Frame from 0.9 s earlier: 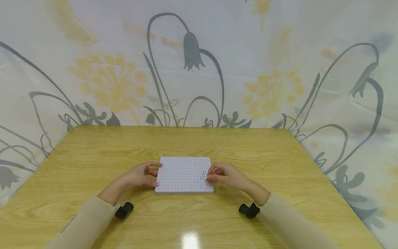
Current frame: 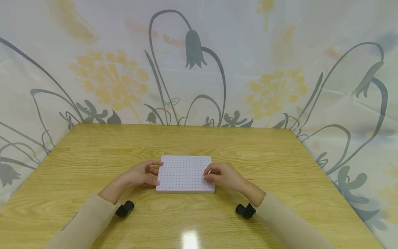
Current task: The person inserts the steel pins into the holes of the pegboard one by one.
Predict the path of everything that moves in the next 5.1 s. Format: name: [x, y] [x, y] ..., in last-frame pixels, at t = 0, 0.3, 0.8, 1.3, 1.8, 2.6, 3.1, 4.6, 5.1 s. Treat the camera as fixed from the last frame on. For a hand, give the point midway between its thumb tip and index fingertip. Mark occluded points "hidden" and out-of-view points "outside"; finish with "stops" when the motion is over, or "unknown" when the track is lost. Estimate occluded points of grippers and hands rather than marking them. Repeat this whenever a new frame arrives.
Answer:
thin steel pin: hidden hidden hidden hidden hidden hidden [231, 177] [230, 168] [226, 170]
right hand: [206, 177] [206, 178] [206, 178] [212, 178] [220, 175] [230, 173] [232, 176] [231, 170] [226, 172]

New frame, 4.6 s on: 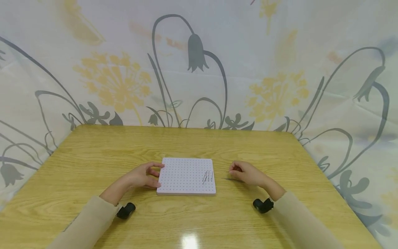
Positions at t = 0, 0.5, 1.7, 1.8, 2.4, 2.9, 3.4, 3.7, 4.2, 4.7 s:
thin steel pin: [231, 171] [227, 173] [213, 175] [212, 176] [208, 177] stops
right hand: [232, 172] [227, 174] [212, 180] [211, 180] [208, 180] [208, 181] [208, 181] [210, 179] [218, 176] [226, 177]

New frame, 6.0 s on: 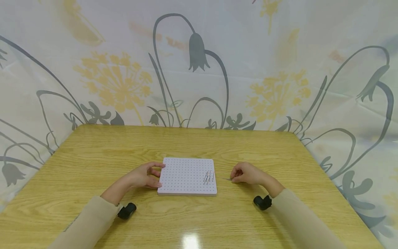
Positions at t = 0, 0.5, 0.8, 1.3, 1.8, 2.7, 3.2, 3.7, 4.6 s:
thin steel pin: [231, 180] [230, 180] [232, 179] [234, 169] [231, 171] [219, 176] [215, 177] stops
right hand: [233, 179] [234, 179] [234, 178] [234, 171] [231, 173] [219, 178] [215, 181] stops

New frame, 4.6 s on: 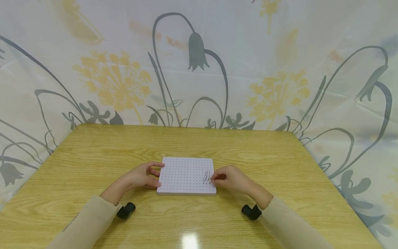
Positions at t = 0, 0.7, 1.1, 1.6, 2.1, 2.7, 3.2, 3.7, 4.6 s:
thin steel pin: hidden hidden hidden [232, 179] [233, 180] [233, 180] [235, 170] [230, 172] [221, 175]
right hand: [213, 182] [223, 179] [229, 178] [234, 177] [236, 179] [236, 178] [235, 171] [230, 172] [220, 177]

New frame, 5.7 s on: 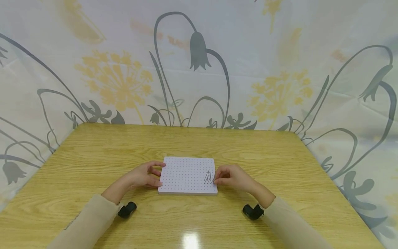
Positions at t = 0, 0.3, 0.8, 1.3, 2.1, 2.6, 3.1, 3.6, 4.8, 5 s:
thin steel pin: hidden hidden hidden hidden [234, 181] [237, 180] [237, 169] [233, 170] [220, 177] [217, 178]
right hand: [216, 181] [216, 182] [221, 181] [229, 179] [237, 180] [237, 178] [237, 171] [232, 171] [219, 180] [215, 181]

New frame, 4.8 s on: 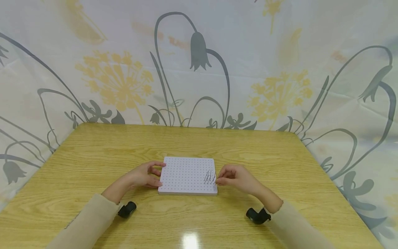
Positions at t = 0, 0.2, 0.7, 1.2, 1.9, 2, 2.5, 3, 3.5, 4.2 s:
thin steel pin: [220, 177] [217, 178] [211, 180] [209, 180] [209, 180] stops
right hand: [218, 180] [215, 181] [210, 183] [208, 183] [208, 183] [208, 183] [208, 183] [212, 181] [221, 179] [238, 178]

